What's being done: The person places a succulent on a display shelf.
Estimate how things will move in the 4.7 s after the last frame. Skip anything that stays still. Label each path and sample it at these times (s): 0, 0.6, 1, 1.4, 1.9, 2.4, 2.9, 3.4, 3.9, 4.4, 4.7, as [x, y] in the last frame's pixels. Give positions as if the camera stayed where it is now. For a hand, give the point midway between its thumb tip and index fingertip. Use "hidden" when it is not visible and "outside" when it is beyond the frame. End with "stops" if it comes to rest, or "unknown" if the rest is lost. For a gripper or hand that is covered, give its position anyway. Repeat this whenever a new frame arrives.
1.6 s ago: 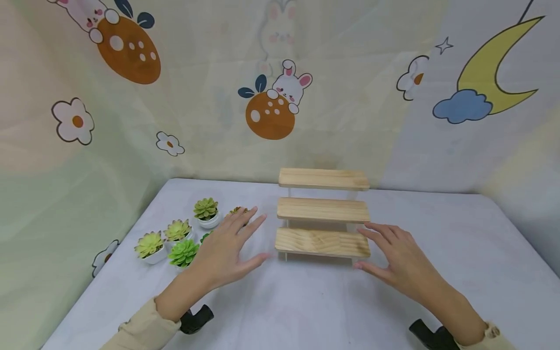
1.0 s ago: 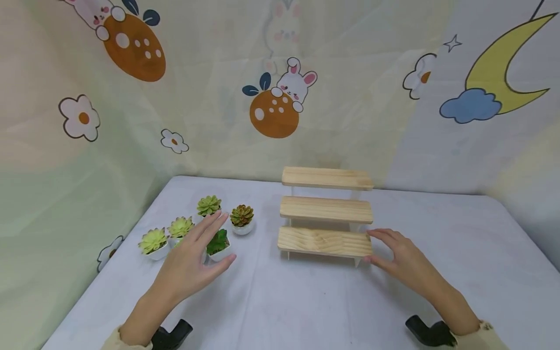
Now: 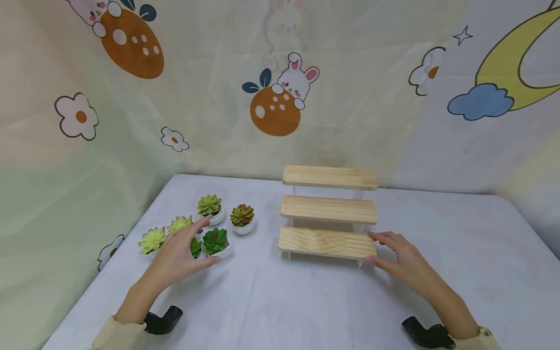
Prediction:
dark green succulent in square white pot: [216, 244] [215, 243] [216, 243] [216, 237] [229, 224] [265, 219] [308, 222] [337, 231] [349, 236] [355, 236] [353, 236]
left hand: [216, 239] [220, 241] [220, 241] [219, 236] [234, 223] [271, 218] [312, 220] [342, 229] [353, 234] stops

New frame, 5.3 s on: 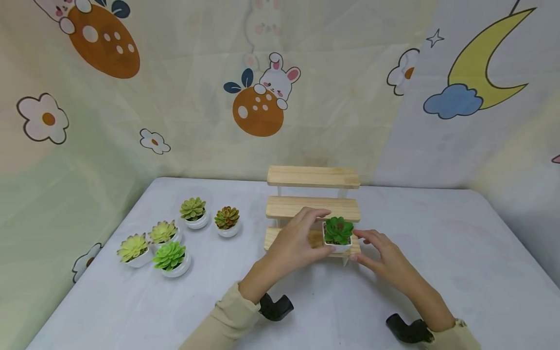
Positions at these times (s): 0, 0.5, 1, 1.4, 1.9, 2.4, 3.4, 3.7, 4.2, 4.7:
left hand: [335, 232] [305, 228] [254, 226] [217, 230] [188, 240] [172, 248] [172, 256] [172, 257] stops

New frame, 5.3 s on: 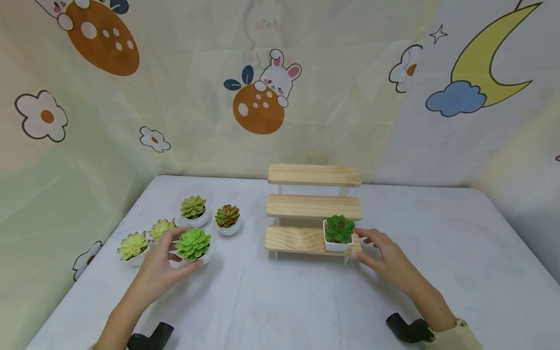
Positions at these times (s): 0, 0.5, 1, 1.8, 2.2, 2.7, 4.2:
bright green succulent in round white pot: [194, 247] [226, 235] [254, 231] [287, 229] [292, 230] stops
left hand: [197, 246] [227, 235] [256, 230] [289, 228] [294, 230] [297, 230] [270, 222]

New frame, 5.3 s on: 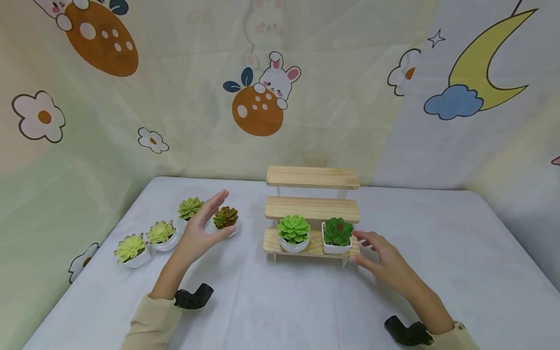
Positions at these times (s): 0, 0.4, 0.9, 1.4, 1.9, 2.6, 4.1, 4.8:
reddish-brown succulent in round white pot: [226, 221] [226, 221] [226, 221] [226, 221] [227, 221] [227, 222] [278, 192] [315, 199]
left hand: [231, 210] [224, 211] [220, 214] [222, 220] [223, 225] [224, 225] [276, 198] [313, 203]

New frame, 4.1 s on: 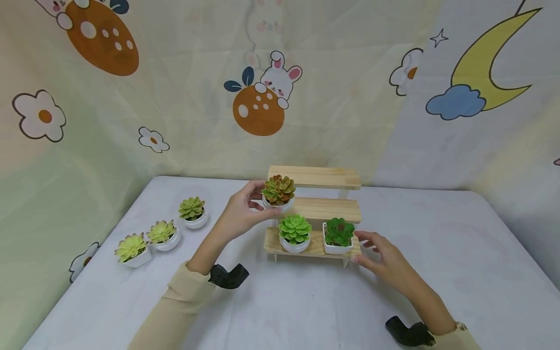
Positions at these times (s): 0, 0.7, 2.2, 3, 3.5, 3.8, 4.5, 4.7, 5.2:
reddish-brown succulent in round white pot: [279, 193] [316, 199] [334, 198] stops
left hand: [277, 198] [314, 203] [328, 205] [313, 193] [264, 188] [232, 189] [169, 217] [152, 223] [133, 229]

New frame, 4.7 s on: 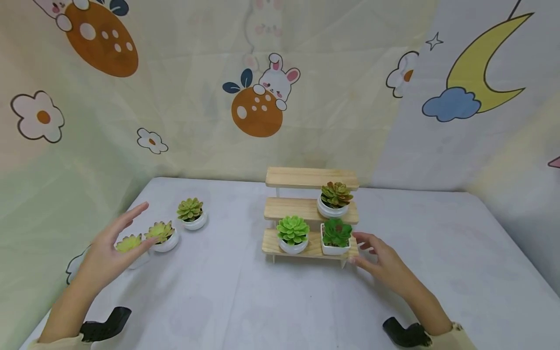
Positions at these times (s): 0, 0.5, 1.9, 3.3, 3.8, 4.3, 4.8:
pale yellow-green succulent in white pot: [131, 250] [131, 250] [131, 250] [145, 230] [175, 214] [215, 200] [246, 195]
left hand: [150, 224] [131, 230] [131, 249] [145, 228] [176, 214] [216, 200] [247, 194]

